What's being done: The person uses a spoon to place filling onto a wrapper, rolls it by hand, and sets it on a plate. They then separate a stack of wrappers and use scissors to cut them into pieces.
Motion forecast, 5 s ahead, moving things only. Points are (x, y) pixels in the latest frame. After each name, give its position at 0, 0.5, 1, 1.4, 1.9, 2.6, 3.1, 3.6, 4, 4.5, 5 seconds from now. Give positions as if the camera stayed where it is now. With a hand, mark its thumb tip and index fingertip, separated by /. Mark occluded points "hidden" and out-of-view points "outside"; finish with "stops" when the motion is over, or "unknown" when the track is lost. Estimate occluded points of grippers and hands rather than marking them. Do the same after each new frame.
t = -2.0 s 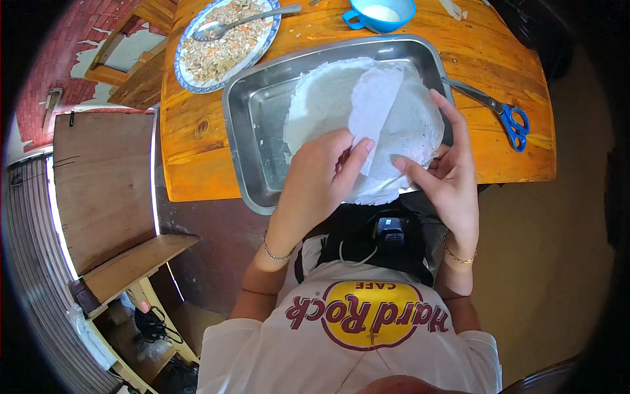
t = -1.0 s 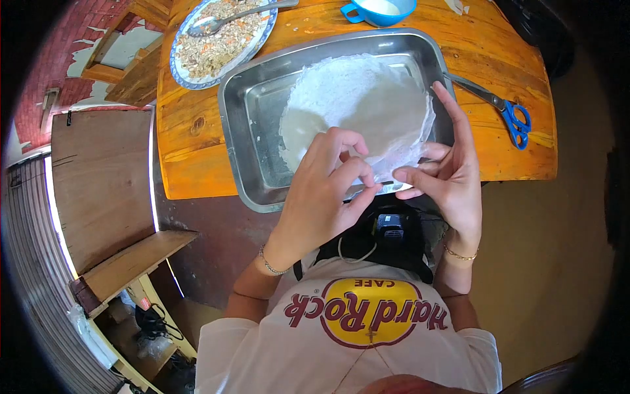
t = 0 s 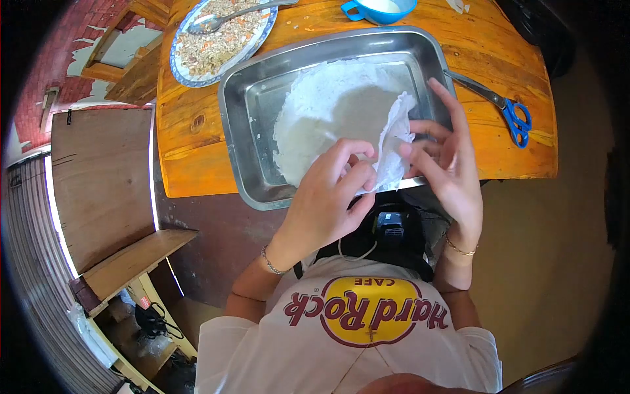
stack of white round wrappers: (346, 122) (350, 146) (314, 147) (316, 149) (295, 129) (282, 156) (299, 159) (311, 166) (308, 159) (309, 159) (319, 174)
single thin white wrapper: hidden (324, 178) (301, 180) (299, 178) (280, 163) (276, 202) (279, 191) (283, 198) (284, 197) (279, 195) (291, 207)
left hand: (366, 193)/(364, 186) (344, 139)/(332, 110) (305, 144)/(297, 129) (288, 120)/(279, 112) (255, 102)/(257, 107) (259, 119)/(256, 131) (249, 115)/(250, 128) (265, 105)/(265, 118) (248, 107)/(253, 117) (246, 117)/(249, 125) (306, 119)/(291, 129)
right hand: (401, 149)/(429, 88) (385, 163)/(384, 61) (316, 107)/(309, 7) (315, 112)/(307, 14) (330, 87)/outside (271, 99)/outside (294, 77)/outside (290, 91)/(304, 12) (309, 76)/(325, 8) (327, 79)/(348, 17) (293, 97)/(308, 9)

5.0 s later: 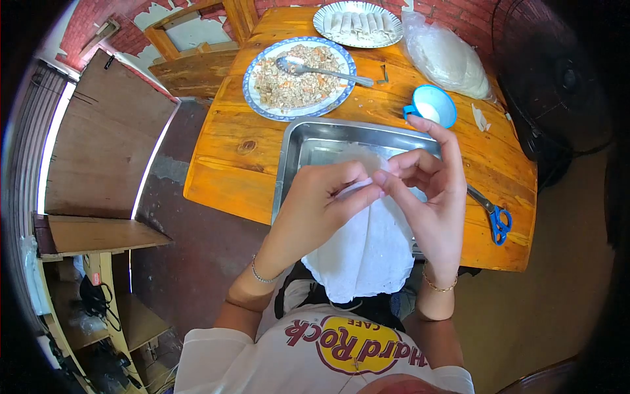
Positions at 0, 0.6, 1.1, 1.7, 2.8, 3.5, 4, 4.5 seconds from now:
stack of white round wrappers: (376, 229) (366, 215) (365, 223) (370, 206) (374, 216) (363, 213) (370, 210) (376, 210)
single thin white wrapper: (343, 246) (329, 240) (329, 243) (334, 224) (335, 226) (330, 232) (334, 223) (323, 224)
left hand: (379, 190)/(360, 192) (362, 182)/(335, 195) (371, 183)/(358, 185) (353, 158)/(337, 155) (359, 156)/(364, 133) (366, 159)/(352, 146) (353, 156)/(340, 163) (335, 159)/(328, 166)
right hand: (381, 174)/(411, 123) (394, 181)/(419, 129) (392, 187)/(414, 135) (400, 178)/(429, 129) (402, 170)/(417, 124) (374, 150)/(385, 112) (387, 145)/(398, 117) (393, 151)/(403, 126)

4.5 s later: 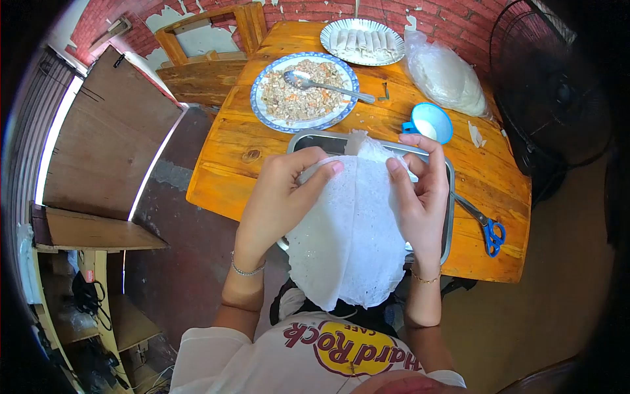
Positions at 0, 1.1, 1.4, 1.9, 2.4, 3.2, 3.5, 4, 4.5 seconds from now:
stack of white round wrappers: (374, 217) (385, 207) (390, 206) (397, 199) (399, 195) (408, 201) (410, 194) (418, 170) (426, 160)
single thin white wrapper: (325, 229) (303, 219) (297, 212) (292, 199) (286, 193) (277, 182) (276, 177) (274, 162) (273, 146)
left hand: (338, 168)/(331, 175) (296, 153)/(293, 164) (282, 145)/(281, 157) (270, 137)/(271, 151) (255, 133)/(259, 145) (235, 122)/(241, 133) (232, 120)/(239, 132) (222, 120)/(231, 128) (208, 117)/(217, 127)
right hand: (392, 163)/(401, 140) (431, 163)/(442, 145) (443, 161)/(456, 144) (455, 159)/(470, 144) (466, 160)/(482, 144) (484, 163)/(499, 148) (488, 164)/(501, 148) (498, 162)/(511, 149) (518, 166)/(531, 157)

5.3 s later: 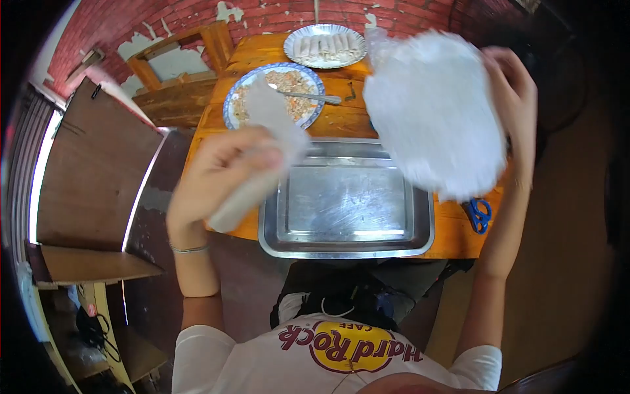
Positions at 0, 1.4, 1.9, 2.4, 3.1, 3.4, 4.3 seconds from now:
stack of white round wrappers: (436, 113) (408, 82) stops
single thin white wrapper: (268, 148) (340, 189) (340, 189) (341, 200) (338, 196) (338, 188) (334, 177)
blue-handled scissors: (474, 207) (466, 195) (466, 197) (466, 195) (456, 216) (436, 209) (413, 187)
left hand: (272, 153)/(274, 159) (307, 201)/(312, 171) (310, 201)/(311, 170) (360, 170)/(376, 153) (365, 165)/(377, 166) (359, 151)/(360, 146) (354, 131)/(357, 135)
right hand: (488, 59)/(483, 51) (469, 209)/(469, 186) (483, 216)/(475, 193) (481, 224)/(478, 195) (459, 262)/(465, 217) (449, 258)/(447, 211) (443, 223)/(429, 190)

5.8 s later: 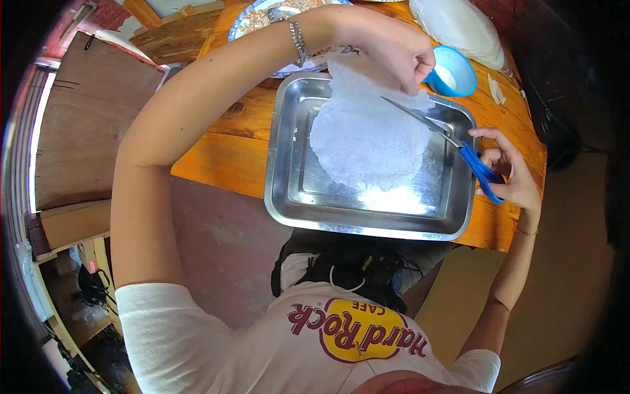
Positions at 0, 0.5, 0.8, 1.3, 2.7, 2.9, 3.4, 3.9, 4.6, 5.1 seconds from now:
single thin white wrapper: (370, 126) (371, 124) (372, 125) (374, 130) (361, 133) (363, 141) (363, 141) (381, 157) (380, 148) (387, 135)
small white wrapper piece: hidden hidden hidden hidden (380, 77) (387, 66) (416, 187) (409, 181) stops
blue-handled scissors: (459, 145) (456, 141) (454, 139) (449, 137) (419, 115) (421, 123) (490, 137) (500, 159) (495, 178) (487, 178)
left hand: (405, 90)/(406, 84) (404, 93)/(416, 85) (404, 90)/(419, 86) (405, 94)/(421, 88) (409, 101)/(428, 86) (414, 80)/(429, 63) (444, 185)/(456, 169) (388, 122)/(398, 110) (362, 115)/(378, 102) (383, 84)/(388, 79)
right hand: (477, 190)/(471, 134) (473, 189)/(467, 132) (474, 185)/(465, 126) (468, 182)/(460, 122) (441, 159)/(444, 104) (447, 167)/(448, 111) (503, 182)/(508, 124) (512, 204)/(518, 150) (508, 223)/(516, 173) (501, 227)/(507, 174)

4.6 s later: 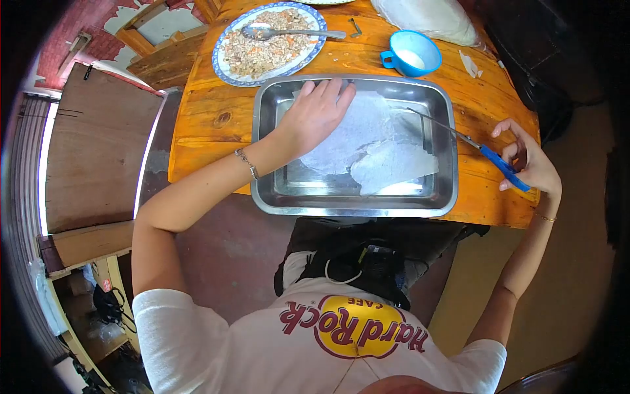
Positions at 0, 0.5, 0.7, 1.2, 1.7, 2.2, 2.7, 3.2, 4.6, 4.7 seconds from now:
single thin white wrapper: (345, 130) (341, 113) (339, 109) (333, 113) (319, 104) (315, 105) (315, 108) stops
blue-handled scissors: (476, 146) (467, 146) (460, 148) (448, 138) (439, 130) (439, 130) (431, 129) (423, 127) (405, 121) (403, 120)
left hand: (333, 107)/(345, 93) (343, 74)/(347, 69) (347, 70)/(346, 66) (369, 83)/(356, 73) (359, 77)/(358, 74) (358, 76)/(360, 74) (361, 76)/(363, 75) (365, 78)/(364, 78) (354, 88)/(364, 62) (352, 87)/(365, 60)
right hand: (498, 189)/(497, 136) (490, 193)/(487, 139) (486, 191)/(480, 139) (475, 178)/(463, 126) (471, 168)/(454, 116) (470, 166)/(454, 118) (465, 169)/(446, 116) (457, 165)/(439, 114) (436, 159)/(425, 113) (435, 158)/(424, 113)

